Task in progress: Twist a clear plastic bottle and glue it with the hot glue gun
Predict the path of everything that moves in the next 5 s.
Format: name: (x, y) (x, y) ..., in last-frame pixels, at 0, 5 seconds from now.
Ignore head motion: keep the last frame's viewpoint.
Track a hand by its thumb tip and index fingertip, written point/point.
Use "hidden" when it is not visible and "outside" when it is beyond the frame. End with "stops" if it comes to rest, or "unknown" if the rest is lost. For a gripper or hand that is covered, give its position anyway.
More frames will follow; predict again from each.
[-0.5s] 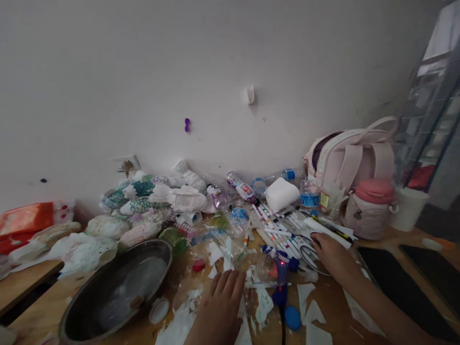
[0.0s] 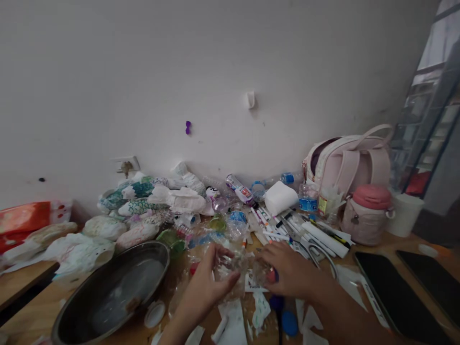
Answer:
right hand: (263, 282)/(252, 265) (267, 256)/(259, 240)

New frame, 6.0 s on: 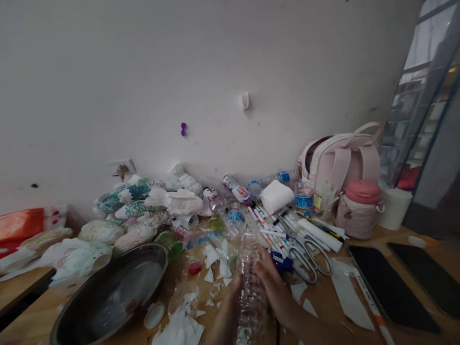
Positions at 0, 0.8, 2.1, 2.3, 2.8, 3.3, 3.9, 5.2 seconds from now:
clear plastic bottle top half: (250, 259) (251, 261) (262, 262) stops
clear plastic bottle bottom half: (252, 307) (256, 311) (251, 293) (251, 293) (254, 298) (254, 301) (254, 305) (254, 298)
left hand: (241, 274)/(253, 266) (247, 283)/(257, 262) (254, 295)/(247, 266) (254, 294)/(246, 268) (254, 299)/(250, 264) unknown
right hand: (258, 259)/(248, 239) (261, 259)/(248, 241) (264, 265)/(259, 248) (263, 268)/(258, 247) (262, 274)/(261, 247) (258, 276)/(264, 248) (257, 277)/(261, 249) (258, 264)/(267, 244)

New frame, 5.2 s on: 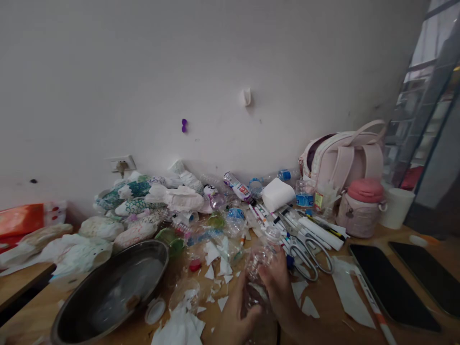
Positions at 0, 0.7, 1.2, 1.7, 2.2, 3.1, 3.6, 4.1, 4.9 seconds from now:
clear plastic bottle bottom half: (255, 295) (248, 277) (256, 289) (258, 293) (255, 291) (254, 290) (255, 289) (255, 297) (255, 293)
left hand: (257, 301)/(256, 272) (249, 281)/(242, 262) (249, 289)/(252, 266) (246, 284)/(252, 270) (257, 300)/(250, 271) (259, 300)/(253, 278) (257, 299)/(250, 273) (244, 278)/(247, 272) (260, 296)/(254, 277)
right hand: (260, 262)/(268, 241) (267, 258)/(268, 240) (272, 254)/(262, 248) (271, 255)/(264, 249) (271, 253)/(267, 248) (270, 254)/(267, 250) (273, 254)/(268, 247) (270, 249)/(265, 240) (267, 255)/(263, 244)

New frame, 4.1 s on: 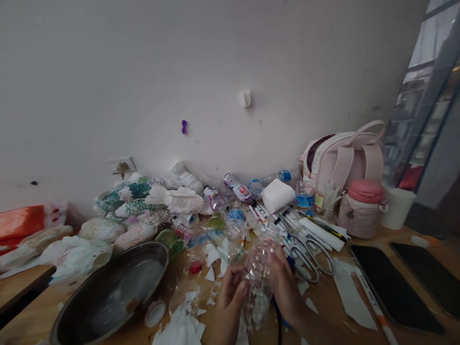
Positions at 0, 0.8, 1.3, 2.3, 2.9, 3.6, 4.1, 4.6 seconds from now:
clear plastic bottle top half: (262, 261) (266, 262) (265, 263) (265, 265) (262, 268) (254, 267) (256, 260) (263, 256)
clear plastic bottle bottom half: (255, 299) (255, 296) (259, 300) (258, 304) (254, 303) (248, 301) (248, 290) (248, 285)
left hand: (244, 281)/(247, 274) (260, 298)/(255, 280) (252, 294)/(256, 280) (246, 292)/(254, 276) (241, 295)/(239, 289) (235, 299)/(236, 277) (256, 296)/(240, 267) (253, 292)/(245, 264)
right hand: (271, 251)/(265, 242) (267, 257)/(263, 246) (267, 261)/(266, 247) (265, 274)/(269, 251) (259, 277)/(261, 255) (255, 278)/(249, 260) (264, 251)/(254, 244) (272, 259)/(253, 248)

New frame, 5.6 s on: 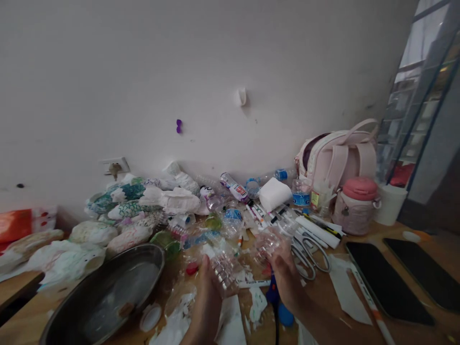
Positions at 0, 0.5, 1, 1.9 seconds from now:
clear plastic bottle top half: (268, 245) (261, 247) (255, 257) (249, 255)
clear plastic bottle bottom half: (224, 273) (237, 266) (254, 293) (252, 304)
left hand: (209, 251)/(226, 256) (238, 272)/(228, 253) (253, 296)/(253, 278) (243, 279)/(258, 276)
right hand: (277, 254)/(269, 231) (273, 243)/(264, 228) (261, 247)/(253, 237) (255, 255)/(252, 235)

